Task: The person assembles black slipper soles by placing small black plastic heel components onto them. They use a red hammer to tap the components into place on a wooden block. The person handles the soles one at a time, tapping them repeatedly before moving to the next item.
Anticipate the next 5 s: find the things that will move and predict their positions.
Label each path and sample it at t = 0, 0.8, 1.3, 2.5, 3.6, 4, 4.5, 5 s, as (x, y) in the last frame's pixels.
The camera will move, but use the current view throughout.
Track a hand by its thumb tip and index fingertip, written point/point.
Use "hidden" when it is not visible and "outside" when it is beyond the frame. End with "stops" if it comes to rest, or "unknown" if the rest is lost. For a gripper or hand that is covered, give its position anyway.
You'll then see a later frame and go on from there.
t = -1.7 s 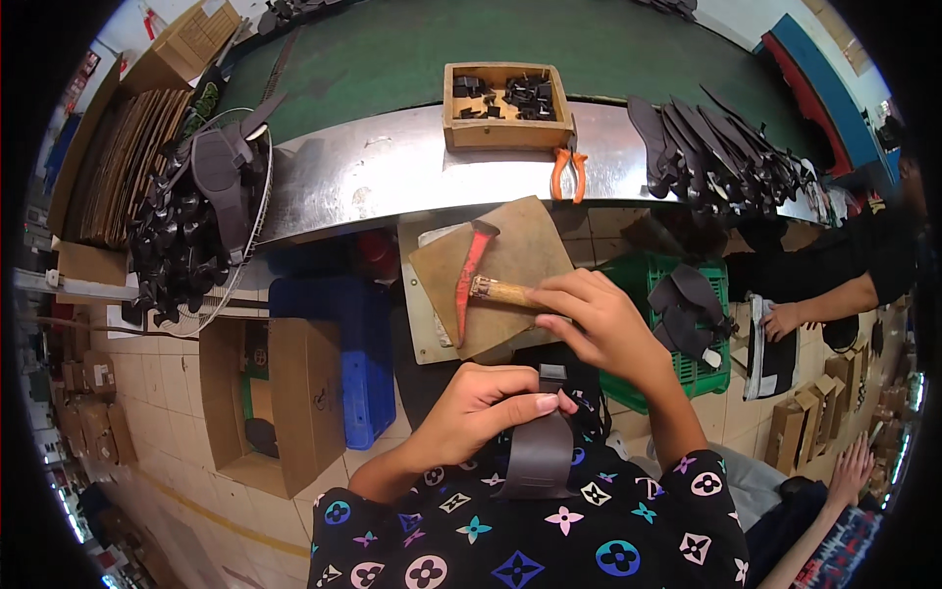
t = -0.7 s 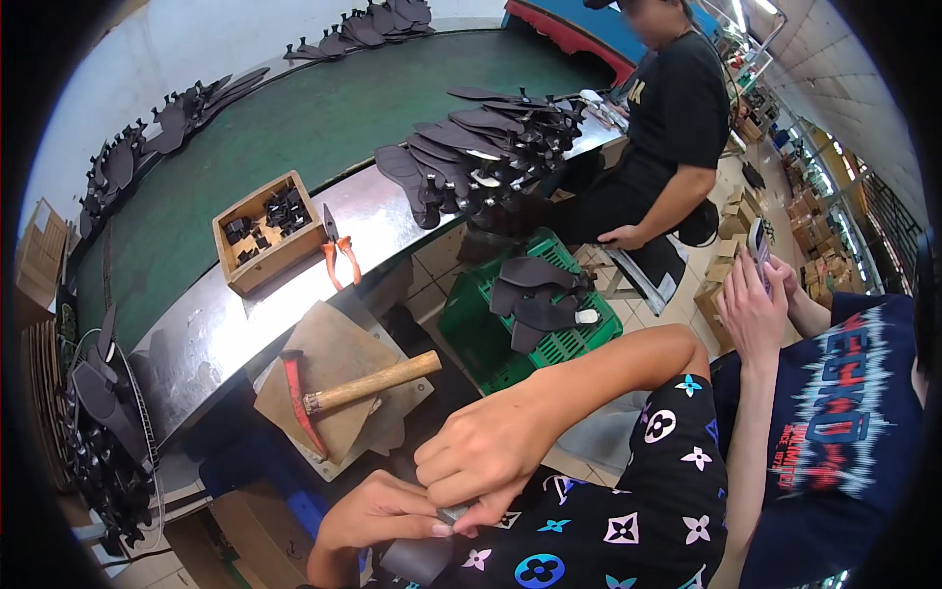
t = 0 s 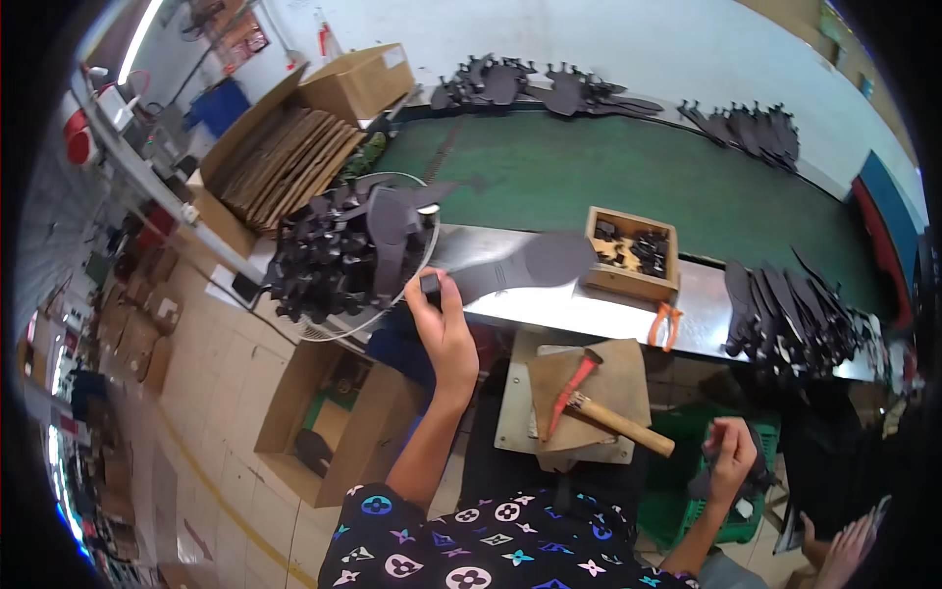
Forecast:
red hammer with wooden handle: (592, 411) (592, 411) (592, 411) (680, 442) (729, 388) (682, 349) (612, 335) (578, 360)
black slipper sole: (512, 269) (490, 263) stops
black slipper sole: hidden (787, 290) (596, 348) (580, 437) stops
small black heel tip: hidden hidden hidden hidden (652, 405) (626, 372) (578, 363) hidden
left hand: (450, 284)/(450, 275) (485, 310)/(475, 288) (610, 353)/(602, 334) (589, 226)/(594, 217) (633, 401)/(644, 344) (567, 371)/(557, 326) (580, 372)/(577, 353) (577, 374)/(577, 356)
right hand: (726, 428)/(712, 425) (775, 309)/(783, 305) (637, 375)/(671, 315) (666, 447)/(653, 455) (648, 414)/(651, 395) (632, 378)/(634, 363) (593, 367)/(597, 354) (592, 376)/(590, 361)

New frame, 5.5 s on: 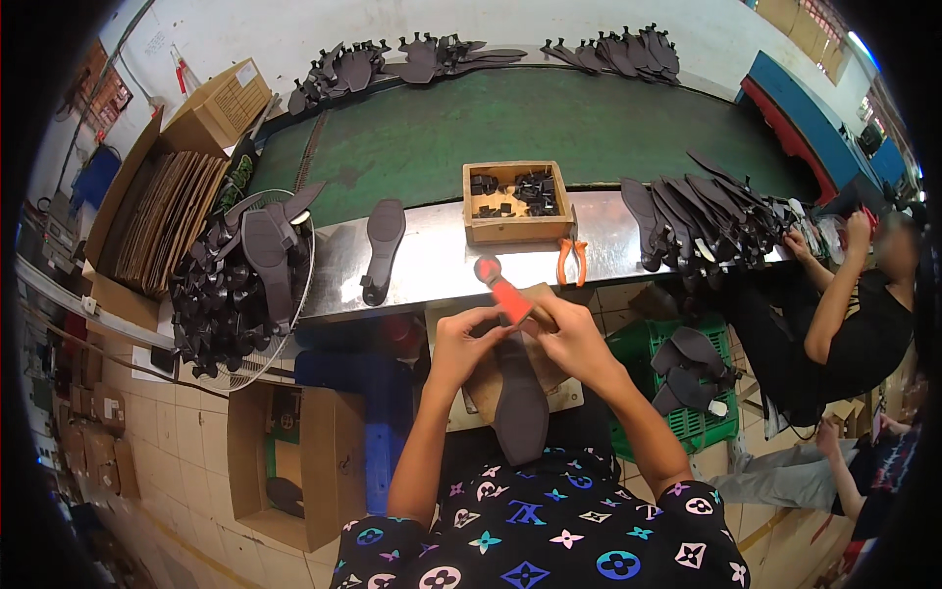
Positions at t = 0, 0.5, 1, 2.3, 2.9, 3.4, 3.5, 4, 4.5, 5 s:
red hammer with wooden handle: (518, 302) (546, 333) (681, 411) (529, 369) stops
black slipper sole: (518, 395) (518, 395) (518, 391) (551, 491) (581, 501) (573, 501) (574, 504) (558, 495) (538, 449) (390, 239)
small black heel tip: hidden hidden (505, 324) (567, 441) (585, 461) (571, 458) (572, 462) (559, 454) (525, 403) hidden
left hand: (504, 330)/(505, 312) (500, 334)/(503, 312) (514, 353)/(458, 281) (563, 462)/(578, 466) (579, 477)/(581, 463) (566, 475)/(570, 479) (571, 478)/(564, 483) (559, 471)/(566, 485) (518, 414)/(524, 410) (387, 287)/(367, 277)
right hand: (533, 326)/(526, 307) (556, 376)/(557, 356) (594, 407)/(594, 384) (583, 426)/(539, 432) (569, 466)/(550, 451) (571, 472)/(544, 445) (567, 476)/(543, 449) (599, 424)/(549, 444) (602, 391)/(559, 386) (697, 275)/(696, 267)

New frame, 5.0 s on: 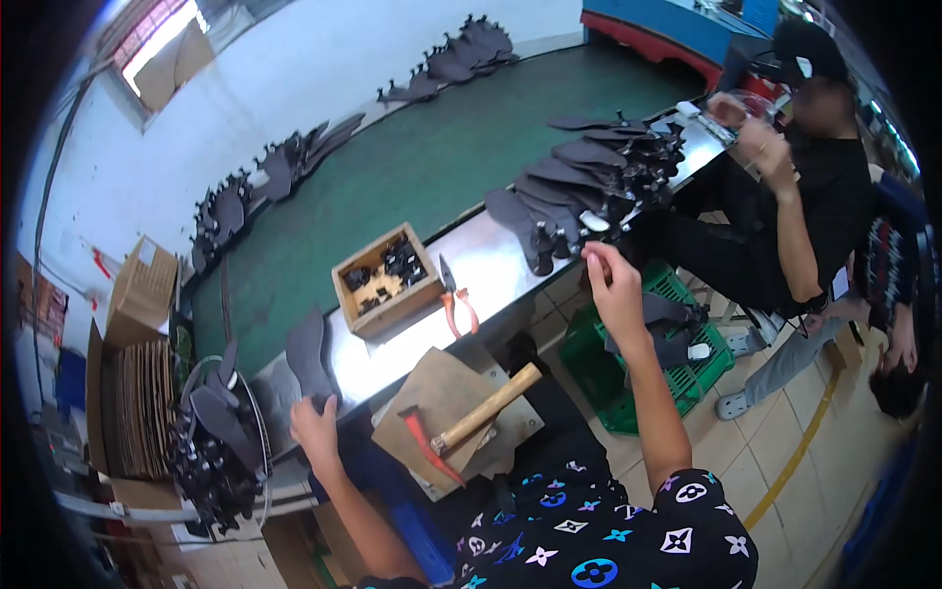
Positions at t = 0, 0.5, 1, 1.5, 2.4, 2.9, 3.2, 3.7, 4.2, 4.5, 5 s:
red hammer with wooden handle: (456, 431) (456, 431) (456, 431) (456, 431) (602, 401) (572, 383) (563, 361) (493, 348) (425, 347) (415, 389) (453, 366)
black slipper sole: hidden hidden (585, 163) (436, 280) (452, 453) (457, 464) (457, 464) (457, 464) (462, 447) (472, 448) (469, 451)
small black heel tip: hidden hidden hidden hidden hidden hidden hidden (425, 422) (421, 395) stops
left hand: (327, 403)/(309, 401) (345, 388)/(327, 372) (388, 396)/(374, 379) (402, 383)/(362, 350) (415, 411)/(377, 389) (369, 284)/(366, 280) (365, 280)/(361, 271) (415, 442)/(400, 422) (431, 403)/(412, 383) (427, 407)/(417, 394) (426, 412)/(418, 394)
right hand: (590, 255)/(587, 246) (593, 177)/(599, 169) (599, 181)/(603, 172) (485, 222)/(471, 221) (583, 419)/(594, 423) (567, 400)/(569, 395) (546, 377)/(543, 367) (439, 431)/(431, 411) (427, 397)/(429, 386) (428, 408)/(419, 393) (452, 417)/(447, 400)

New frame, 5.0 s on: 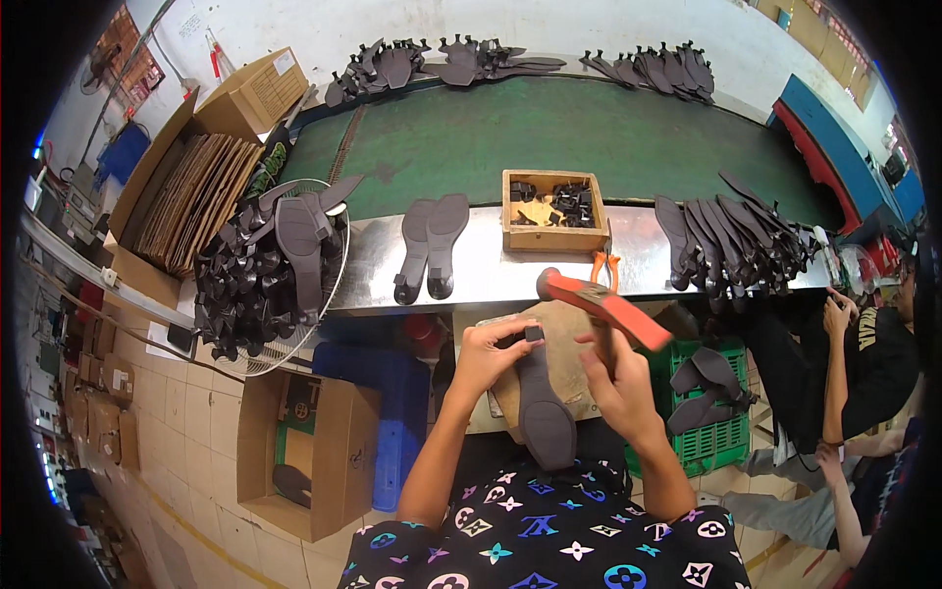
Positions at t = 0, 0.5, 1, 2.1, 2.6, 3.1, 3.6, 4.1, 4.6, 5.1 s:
red hammer with wooden handle: (601, 314) (665, 396) (588, 356) (553, 374) (553, 374) (553, 374) (553, 374) (553, 374) (631, 388) (623, 377)
black slipper sole: (540, 401) (542, 400) (542, 399) (573, 501) (579, 502) (506, 228) (483, 227) stops
black slipper sole: hidden hidden hidden hidden hidden hidden (728, 227) (662, 269) (548, 383) (559, 405)
small black heel tip: (534, 333) (533, 333) hidden (582, 451) (593, 460) (386, 255) hidden hidden hidden hidden
left hand: (531, 343)/(534, 323) (538, 351)/(512, 292) (537, 357)/(533, 318) (583, 469)/(602, 477) (590, 474)/(594, 494) (424, 247)/(431, 248) (456, 273)/(441, 261) (555, 257)/(545, 215) (506, 345)/(486, 313) (542, 200)/(539, 189)
right hand: (578, 358)/(578, 341) (590, 405)/(598, 377) (581, 387)/(585, 374) (608, 433)/(555, 444) (622, 439)/(571, 463) (670, 329)/(657, 310) (697, 226)/(703, 227) (594, 273)/(577, 238) (625, 419)/(638, 414) (617, 399)/(617, 392)

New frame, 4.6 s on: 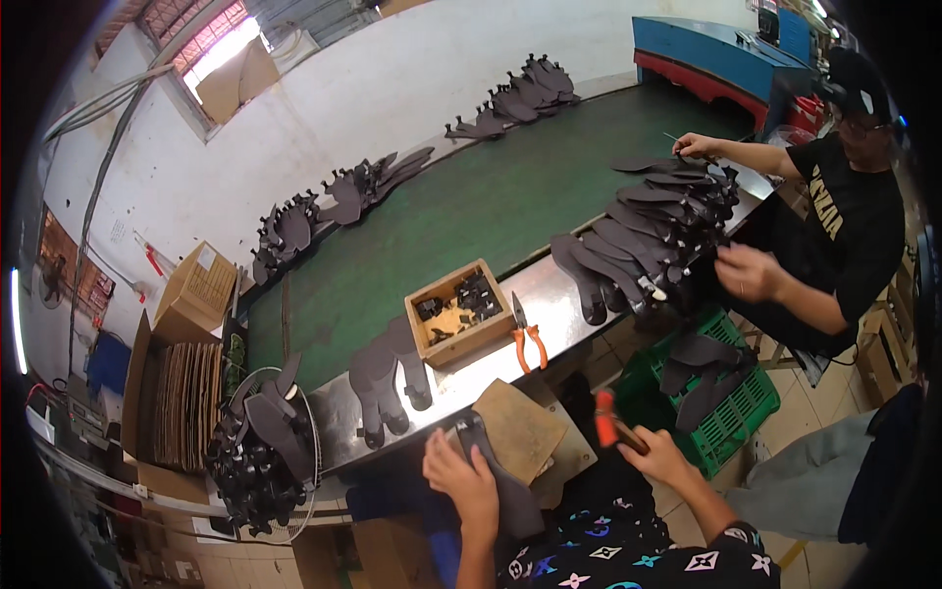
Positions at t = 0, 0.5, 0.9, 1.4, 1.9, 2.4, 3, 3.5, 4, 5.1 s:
red hammer with wooden handle: (614, 424) (600, 421) (625, 391) (616, 341) (578, 371) (576, 380) (472, 392) (465, 428) (494, 413) (505, 424)
black slipper sole: (497, 479) (510, 495) (510, 495) (510, 495) (510, 495) (510, 495) (503, 480) (529, 478) (520, 478) (515, 474)
small black heel tip: hidden hidden (449, 306) (493, 317) (506, 429) (511, 464) (473, 418) (478, 422) stops
left hand: (469, 449)/(438, 432) (457, 299)/(451, 291) (448, 308)/(445, 301) (482, 334)/(485, 330) (508, 444)/(495, 435) (506, 466)/(429, 432) (486, 426)/(471, 409) (484, 437)/(475, 424) (486, 437)/(478, 421) (489, 447)/(480, 429)
right hand: (620, 455)/(632, 444) (600, 443)/(601, 435) (615, 417)/(616, 427) (588, 383)/(577, 373) (520, 437)/(513, 417) (530, 463)/(522, 445) (484, 419)/(491, 408) (496, 426)/(482, 415) (514, 446)/(506, 427) (532, 458)/(533, 444)

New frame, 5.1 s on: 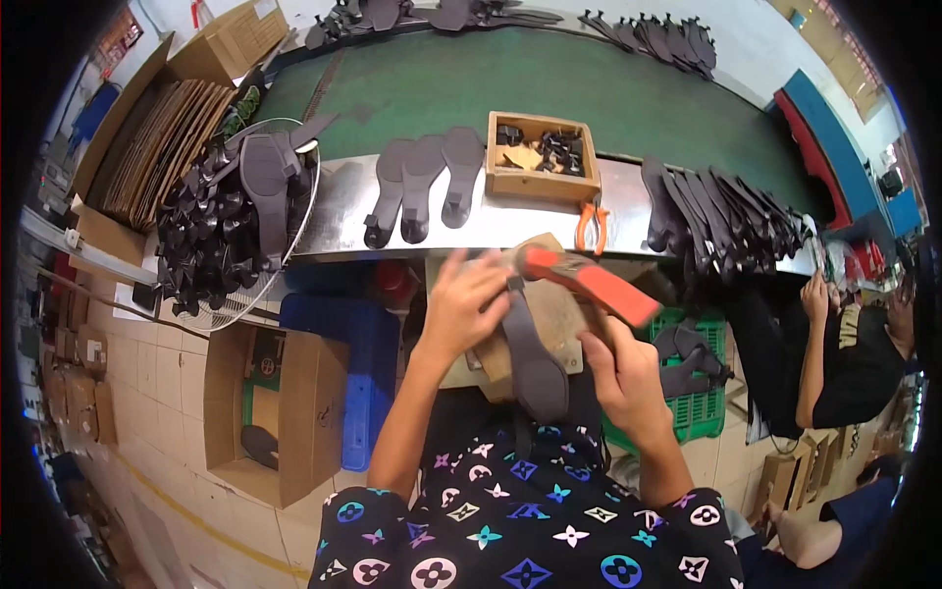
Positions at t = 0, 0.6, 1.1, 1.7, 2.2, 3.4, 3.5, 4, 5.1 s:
red hammer with wooden handle: (587, 290) (535, 327) (535, 327) (535, 327) (535, 327) (535, 327) (535, 327) (618, 346) (680, 266)
black slipper sole: (531, 353) (551, 468) (561, 503) (352, 190) (389, 163) stops
black slipper sole: hidden hidden hidden hidden (671, 189) (545, 245) (483, 232) (501, 331) (552, 355)
small black heel tip: (515, 283) (581, 408) (616, 454) hidden hidden hidden hidden hidden hidden
left hand: (509, 311)/(510, 288) (571, 438)/(588, 451) (586, 475)/(592, 472) (334, 221)/(321, 218) (444, 233)/(435, 197) (548, 297)/(540, 201) (519, 273)/(519, 217) (499, 283)/(481, 243) (568, 283)/(593, 274)
right hand: (583, 343)/(588, 329) (590, 425)/(565, 384) (621, 462)/(602, 423) (695, 273)/(695, 264) (669, 178)/(660, 180) (579, 305)/(576, 265) (546, 337)/(574, 267) (611, 367)/(619, 379) (632, 293)/(622, 274)

